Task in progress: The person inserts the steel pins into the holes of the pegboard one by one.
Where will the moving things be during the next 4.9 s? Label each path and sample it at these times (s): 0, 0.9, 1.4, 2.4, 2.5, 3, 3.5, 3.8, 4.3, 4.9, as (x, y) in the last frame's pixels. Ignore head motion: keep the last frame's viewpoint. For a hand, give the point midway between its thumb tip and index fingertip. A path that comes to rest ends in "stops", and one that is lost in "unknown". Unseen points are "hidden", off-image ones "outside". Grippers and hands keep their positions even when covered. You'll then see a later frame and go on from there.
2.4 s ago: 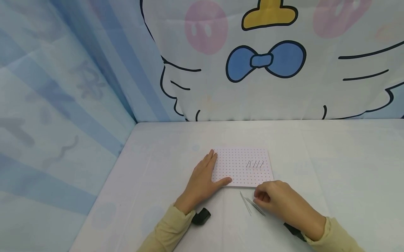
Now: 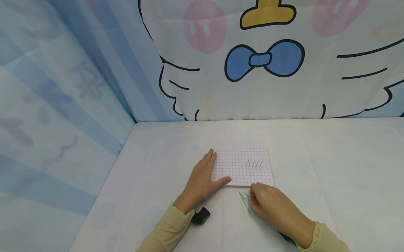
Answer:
thin steel pin: (247, 196) (256, 172) (249, 167) stops
right hand: (254, 199) (257, 175) (251, 170) (248, 168) (248, 168) (251, 174) (253, 188) (255, 198) (256, 202) (262, 200)

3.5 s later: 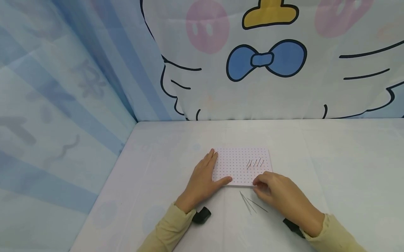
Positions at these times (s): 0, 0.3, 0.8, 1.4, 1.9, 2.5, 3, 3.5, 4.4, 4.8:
thin steel pin: (258, 204) (258, 204) (258, 204) (256, 200) (254, 198) (249, 194) (251, 178) (252, 167) stops
right hand: (255, 188) (257, 198) (258, 202) (263, 200) (259, 200) (253, 198) (253, 181) (253, 170) (253, 168) (256, 172)

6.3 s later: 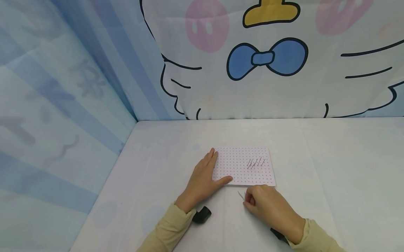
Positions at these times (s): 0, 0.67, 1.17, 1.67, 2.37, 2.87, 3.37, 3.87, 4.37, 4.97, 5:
thin steel pin: (242, 197) (244, 200) (244, 200) (245, 200) (246, 183) (256, 170) (256, 166) stops
right hand: (247, 202) (252, 206) (252, 204) (252, 204) (250, 189) (256, 173) (257, 169) (257, 168) (258, 169) (253, 186) (252, 188)

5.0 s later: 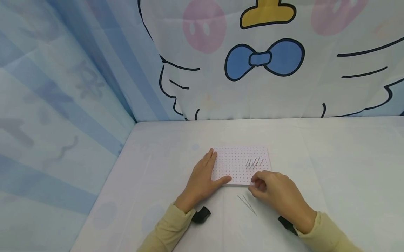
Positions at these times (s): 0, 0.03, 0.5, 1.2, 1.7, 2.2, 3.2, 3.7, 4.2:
thin steel pin: (250, 205) (250, 205) (250, 205) (246, 197) (247, 200) (248, 200) (250, 187) (260, 169) (258, 164)
right hand: (252, 186) (251, 187) (247, 199) (251, 200) (256, 202) (256, 200) (253, 191) (260, 171) (260, 166)

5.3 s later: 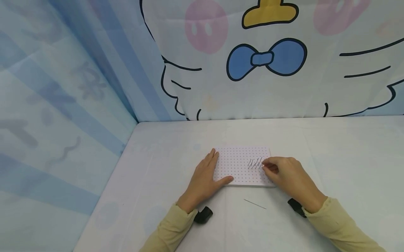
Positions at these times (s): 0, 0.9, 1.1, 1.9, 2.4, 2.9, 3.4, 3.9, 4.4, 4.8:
thin steel pin: (255, 204) (255, 204) (255, 204) (255, 204) (252, 200) (254, 200) (253, 195) (259, 186) (269, 171) (266, 166)
right hand: (264, 167) (259, 188) (257, 194) (255, 202) (261, 202) (260, 203) (258, 197) (262, 188) (266, 172) (266, 168)

